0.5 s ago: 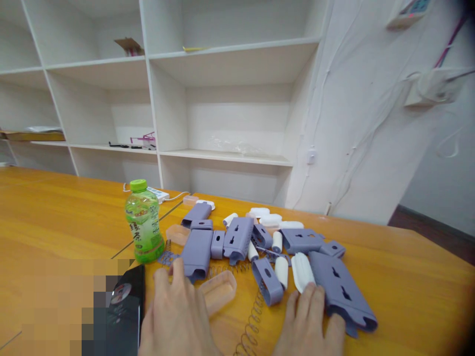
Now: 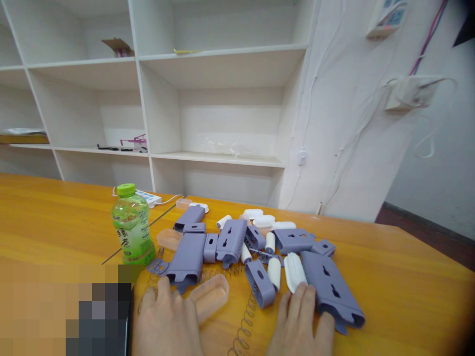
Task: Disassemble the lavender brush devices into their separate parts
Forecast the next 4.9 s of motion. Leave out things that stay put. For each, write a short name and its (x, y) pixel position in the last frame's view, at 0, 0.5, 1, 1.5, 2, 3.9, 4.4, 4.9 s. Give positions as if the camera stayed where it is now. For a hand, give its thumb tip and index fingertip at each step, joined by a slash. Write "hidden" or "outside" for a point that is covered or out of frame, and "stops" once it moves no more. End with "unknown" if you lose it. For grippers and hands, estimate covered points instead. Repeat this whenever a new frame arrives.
lavender brush body with keyhole slots: (330, 286) (330, 286) (330, 286) (330, 286) (330, 286) (330, 286) (334, 289) (345, 305)
left hand: (197, 314)/(194, 327) (207, 322)/(220, 320) (224, 315)/(241, 314) (204, 317)/(229, 321) (225, 324)/(244, 307) (289, 316)/(312, 290) (285, 314)/(313, 295) unknown
right hand: (244, 322)/(228, 314) (259, 321)/(249, 310) (183, 333)/(190, 303) (217, 329)/(206, 322) (200, 332)/(192, 315) (348, 266)/(338, 256) (337, 276)/(328, 256) (351, 274)/(337, 267)

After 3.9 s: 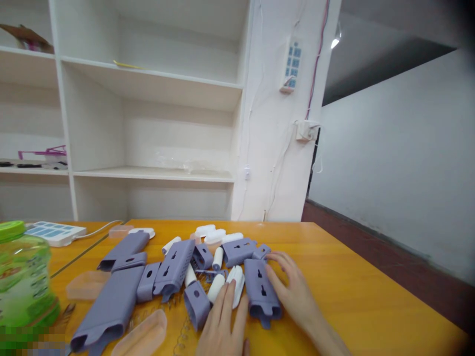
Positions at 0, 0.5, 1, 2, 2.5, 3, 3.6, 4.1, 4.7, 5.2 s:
lavender brush body with keyhole slots: (261, 287) (263, 290) (269, 302) (276, 297) (275, 297) (276, 294) (274, 303) (276, 324) (275, 331) (276, 328)
white oval brush head: (236, 283) (234, 284) hidden hidden (242, 298) (243, 299) (244, 319) (244, 324) (246, 324) (262, 326)
right hand: (270, 267)/(265, 259) (263, 278)/(258, 261) (271, 273)/(264, 269) (286, 265)/(284, 278) (287, 265)/(284, 276) (288, 265)/(285, 271) (276, 267)/(270, 269) (264, 275)/(262, 284) (257, 280)/(253, 284) (264, 273)/(263, 283)

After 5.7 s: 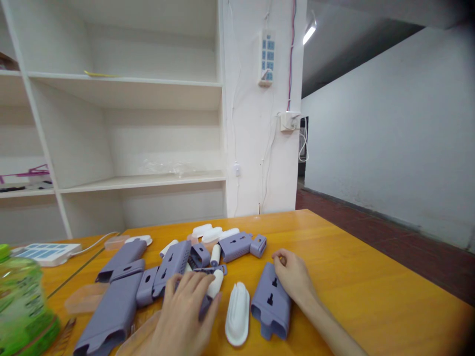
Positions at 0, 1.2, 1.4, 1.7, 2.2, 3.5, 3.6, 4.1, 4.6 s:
lavender brush body with keyhole slots: (272, 298) (263, 306) (275, 298) (276, 292) (276, 278) (247, 299) stops
white oval brush head: (237, 313) (237, 313) (237, 313) (217, 275) (213, 274) stops
white lint roller: (215, 284) (241, 308) (253, 315) (227, 283) (232, 310) (227, 299) stops
lavender oval end cap: (200, 305) (182, 296) stops
left hand: (215, 294)/(218, 282) (237, 314)/(234, 291) (249, 312)/(250, 298) (227, 284)/(232, 275) (232, 320)/(234, 288) (229, 287)/(218, 285) stops
right hand: (276, 257)/(272, 262) (250, 273)/(252, 287) (259, 268)/(262, 285) (265, 263)/(270, 263) (265, 297)/(252, 258) (231, 351)/(230, 279) (230, 352)/(229, 280) (230, 348)/(228, 281) (229, 341)/(227, 281)

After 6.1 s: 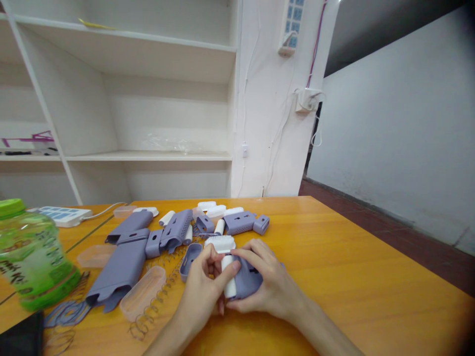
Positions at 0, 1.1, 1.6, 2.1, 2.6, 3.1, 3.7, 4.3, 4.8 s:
lavender brush body with keyhole slots: (251, 277) (260, 252) (262, 252) (260, 253) (260, 253) (264, 252) (263, 255) (262, 251) (263, 255)
white lint roller: (229, 276) (241, 250) (244, 249) (242, 251) (243, 250) (246, 248) (243, 250) (244, 246) (245, 250)
clear plastic roller cover: (143, 293) (143, 293) (143, 293) (170, 257) (198, 218) (234, 247) (239, 250) (242, 246) (245, 249)
left hand: (238, 260)/(222, 265) (226, 248)/(225, 242) (228, 259)/(233, 262) (162, 267)/(161, 257) (197, 214)/(186, 200) (245, 242)/(234, 238) (249, 249)/(244, 248) (248, 247)/(239, 247) (253, 252)/(245, 256)
right hand: (233, 302)/(230, 254) (241, 274)/(246, 231) (245, 271)/(250, 228) (245, 277)/(247, 231) (246, 280)/(248, 231) (246, 273)/(253, 225) (245, 283)/(251, 225) (245, 276)/(253, 225) (245, 281)/(252, 226)

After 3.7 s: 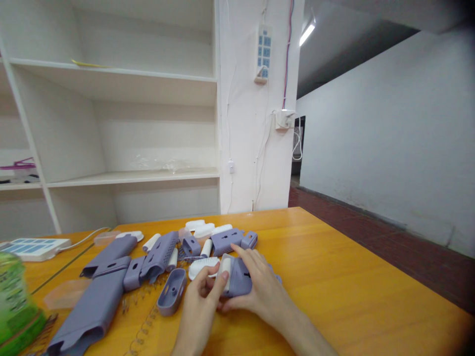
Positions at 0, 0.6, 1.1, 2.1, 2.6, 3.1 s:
lavender brush body with keyhole slots: (244, 278) (244, 273) (245, 278) (249, 295) (238, 309) (238, 323)
clear plastic roller cover: (218, 275) (223, 270) (225, 274) (225, 280) (229, 274) hidden
left hand: (230, 272)/(227, 272) (229, 270)/(223, 270) (233, 276)/(228, 280) (192, 292)/(192, 276) unknown
right hand: (226, 312)/(233, 246) (226, 304)/(235, 245) (227, 309)/(233, 247) (252, 267)/(254, 277) (245, 273)/(241, 275) (237, 264)/(234, 287)

